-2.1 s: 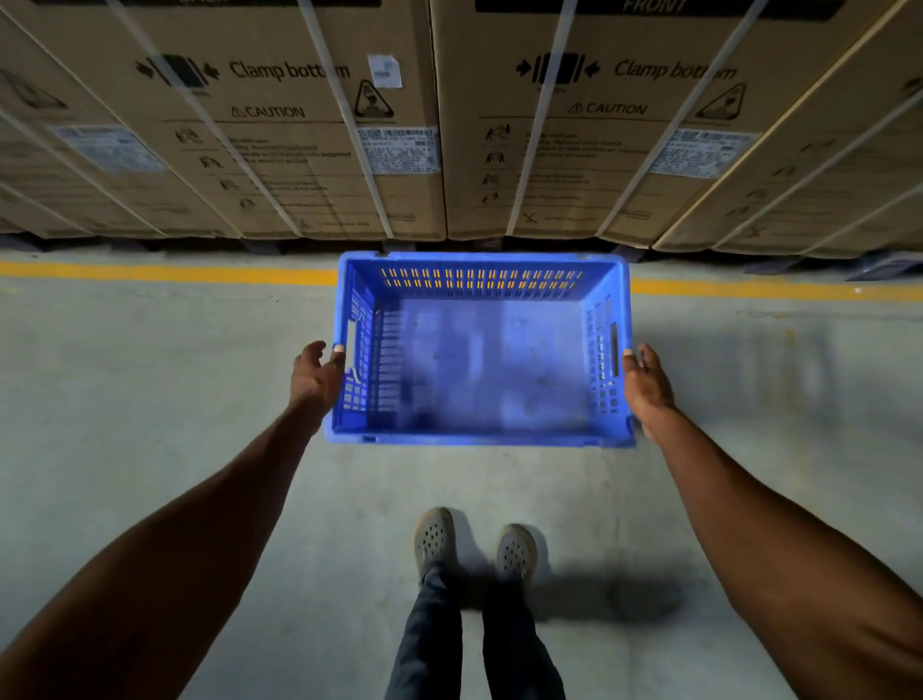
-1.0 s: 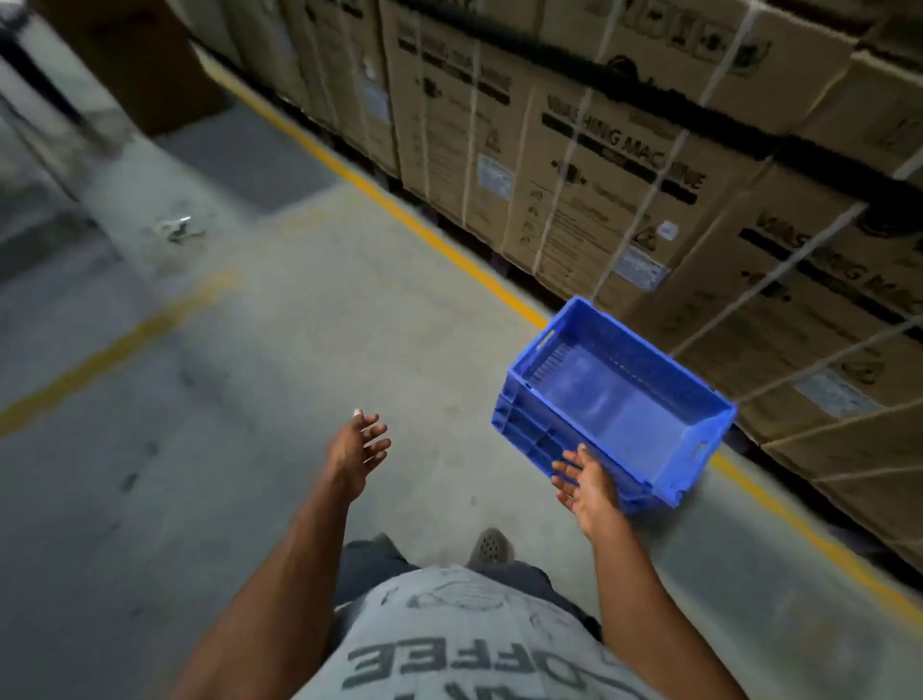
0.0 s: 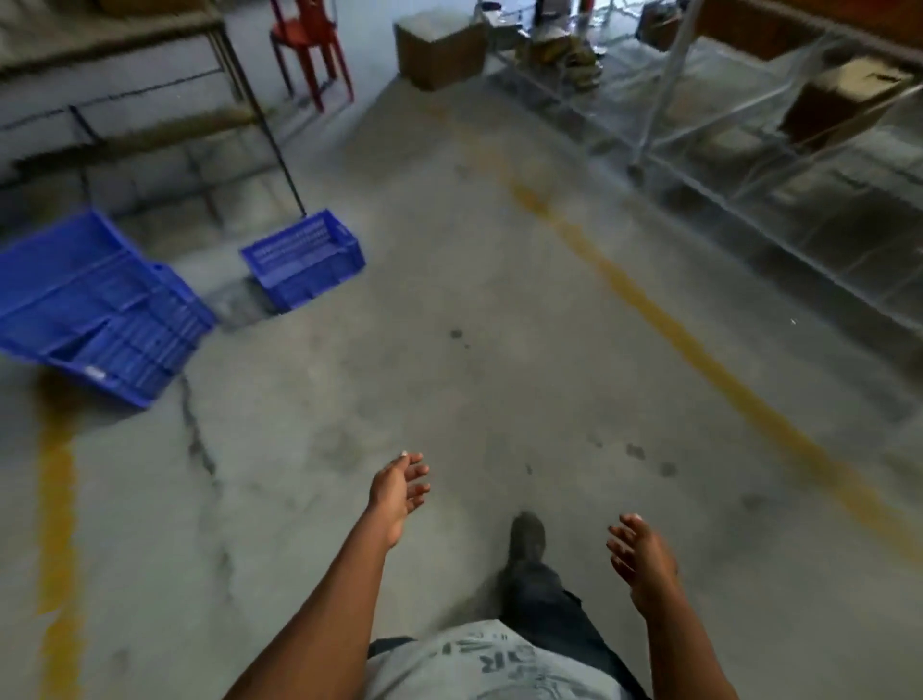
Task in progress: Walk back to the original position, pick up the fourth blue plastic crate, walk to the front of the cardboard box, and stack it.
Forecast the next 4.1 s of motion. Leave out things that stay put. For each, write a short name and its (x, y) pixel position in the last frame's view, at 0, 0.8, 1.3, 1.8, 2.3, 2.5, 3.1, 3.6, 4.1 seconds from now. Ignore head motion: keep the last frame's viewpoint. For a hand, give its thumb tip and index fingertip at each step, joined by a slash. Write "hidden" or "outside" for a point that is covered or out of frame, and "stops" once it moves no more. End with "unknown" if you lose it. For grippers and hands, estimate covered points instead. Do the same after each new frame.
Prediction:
blue plastic crate with solid base: (304, 260) (304, 260) (304, 260) (304, 260) (304, 260) (304, 260) (309, 257) (313, 265) (283, 215)
left hand: (407, 457)/(423, 463) (282, 301)/(297, 303) (229, 227)/(245, 233) (194, 177)/(207, 178) (177, 173)/(187, 179) (191, 178)/(199, 183) (246, 258)/(251, 258) (247, 261)/(256, 265) (199, 203)/(212, 206)
right hand: (629, 523)/(615, 526) (442, 274)/(439, 283) (376, 203)/(373, 211) (318, 144)/(319, 152) (279, 137)/(279, 142) (284, 147)/(284, 151) (330, 220)/(338, 221) (336, 216)/(336, 223) (310, 157)/(311, 162)

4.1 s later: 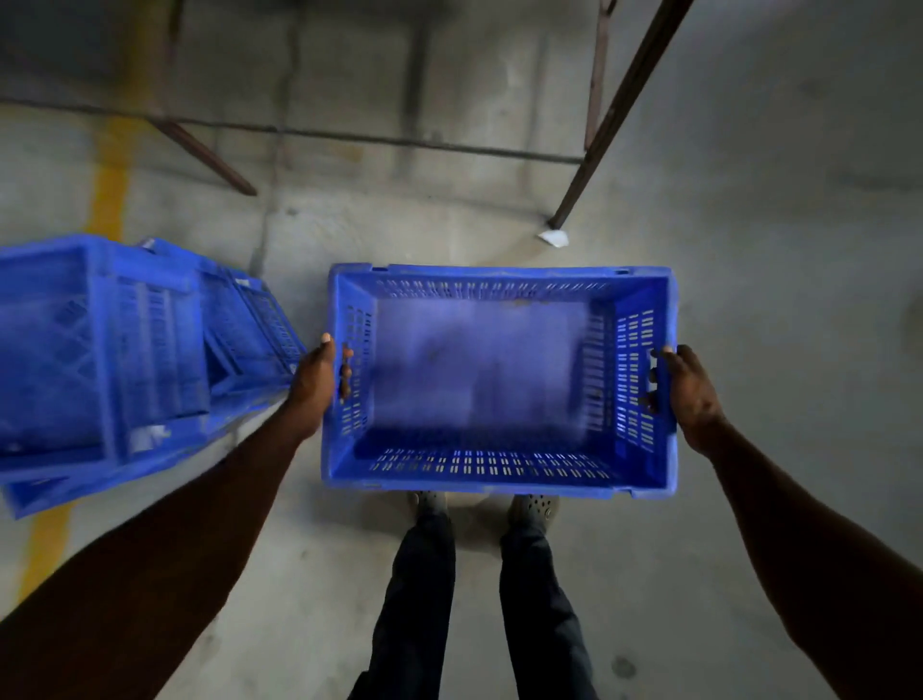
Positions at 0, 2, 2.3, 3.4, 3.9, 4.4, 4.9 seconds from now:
blue plastic crate with solid base: (499, 380) outside outside outside outside outside outside

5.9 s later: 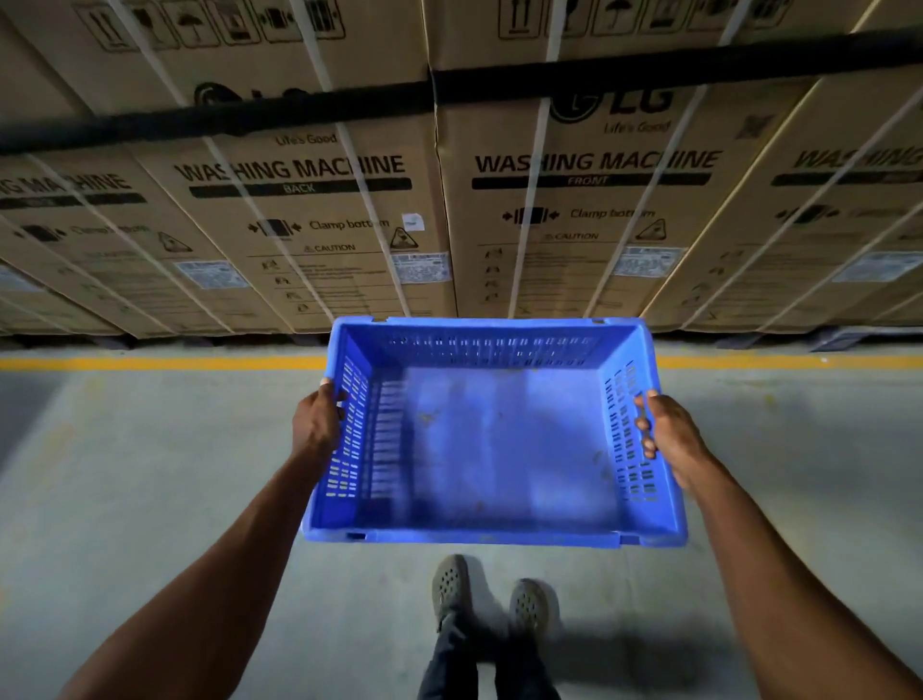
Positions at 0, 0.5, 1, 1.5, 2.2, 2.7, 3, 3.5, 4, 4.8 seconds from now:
blue plastic crate with solid base: (493, 430) (491, 385) (490, 387) (487, 397) (487, 406) (488, 407) (490, 408) (490, 405) (494, 404) (488, 418)
left hand: (325, 377)/(348, 403) (348, 346)/(364, 370) (361, 353)/(357, 371) (357, 416)/(333, 383) (357, 414)/(341, 382) (356, 417)/(340, 382) (355, 422)/(339, 387) (355, 417)/(339, 383) (357, 414)/(343, 380) (360, 428)/(351, 428)
right hand: (651, 392)/(634, 404) (628, 351)/(615, 366) (620, 362)/(635, 353) (628, 416)/(637, 376) (626, 415)/(631, 374) (627, 426)/(635, 383) (630, 421)/(635, 377) (631, 426)/(637, 381) (632, 424)/(638, 379) (628, 433)/(648, 407)

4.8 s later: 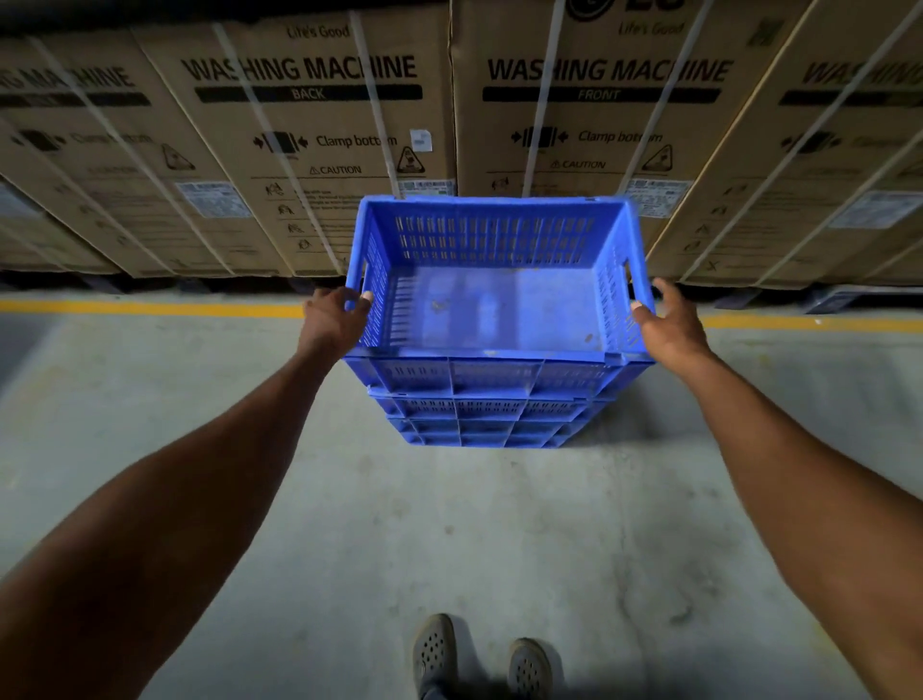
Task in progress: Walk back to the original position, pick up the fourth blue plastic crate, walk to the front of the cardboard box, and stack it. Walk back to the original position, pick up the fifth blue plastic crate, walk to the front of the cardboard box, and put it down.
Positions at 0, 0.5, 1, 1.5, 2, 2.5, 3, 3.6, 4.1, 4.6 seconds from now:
left hand: (369, 297)/(359, 306) (219, 549)/(269, 552) outside unknown
right hand: (635, 306)/(655, 288) (675, 499)/(643, 490) outside outside unknown

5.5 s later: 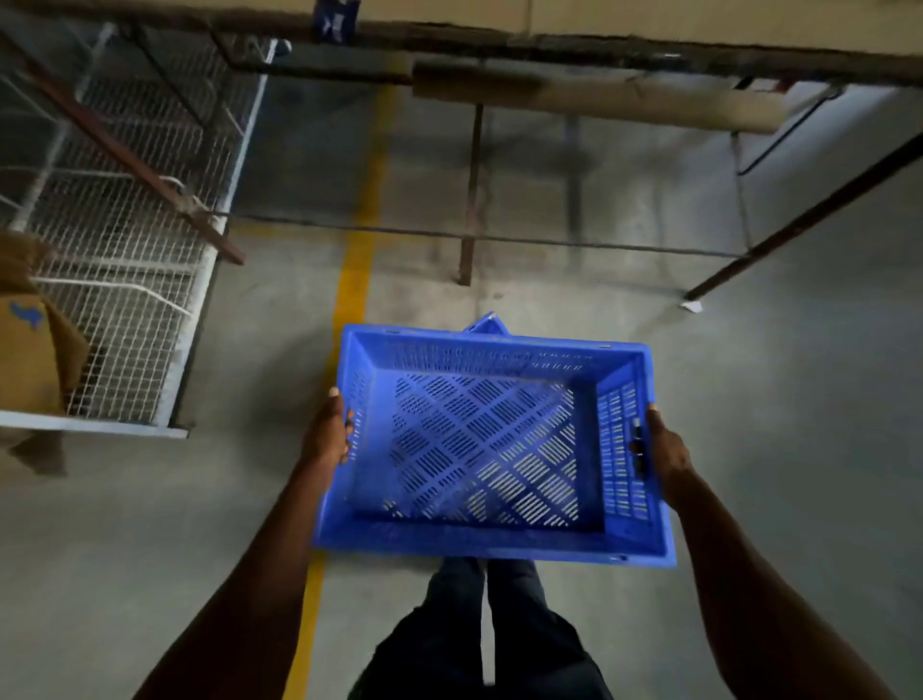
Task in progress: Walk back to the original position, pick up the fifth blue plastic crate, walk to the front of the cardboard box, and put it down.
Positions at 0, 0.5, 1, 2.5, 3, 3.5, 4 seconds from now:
blue plastic crate with lattice base: (495, 445) (686, 597) outside hidden hidden hidden hidden
left hand: (334, 389)/(350, 422) (598, 405)/(592, 447) outside unknown

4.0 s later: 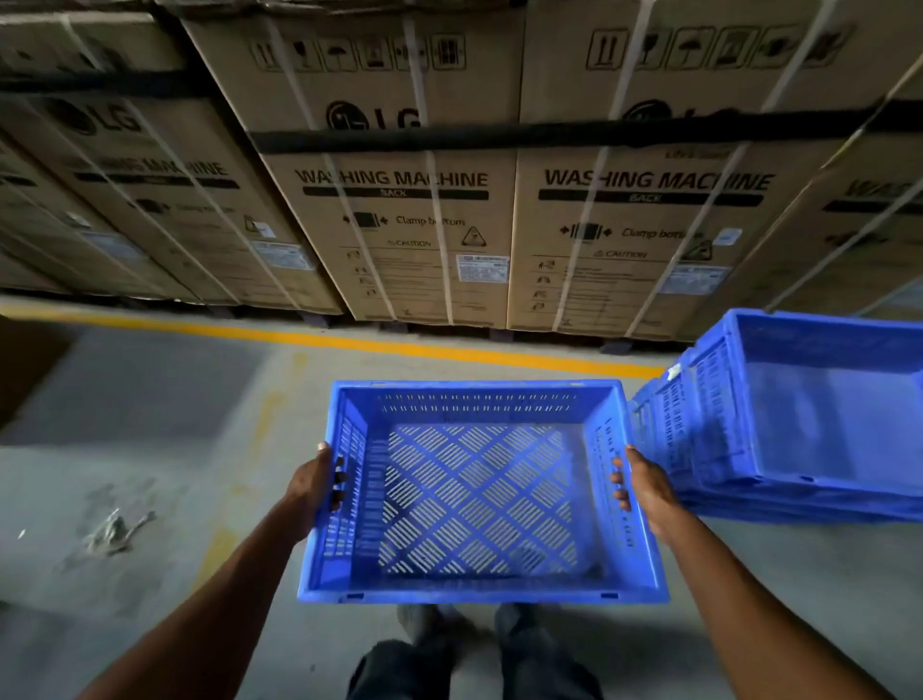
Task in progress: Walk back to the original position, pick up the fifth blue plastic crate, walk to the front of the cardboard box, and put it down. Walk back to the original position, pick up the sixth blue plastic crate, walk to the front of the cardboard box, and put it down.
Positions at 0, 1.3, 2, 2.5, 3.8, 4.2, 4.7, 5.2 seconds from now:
blue plastic crate with lattice base: (482, 491) (489, 434) (487, 427) (487, 427) hidden hidden hidden hidden
left hand: (327, 441)/(347, 468) (417, 413)/(424, 422) (431, 412)/(435, 418) (425, 411)/(436, 422) outside outside unknown
right hand: (626, 448)/(611, 468) (564, 428)/(560, 435) (546, 422)/(547, 427) (574, 474)/(563, 480) outside outside unknown

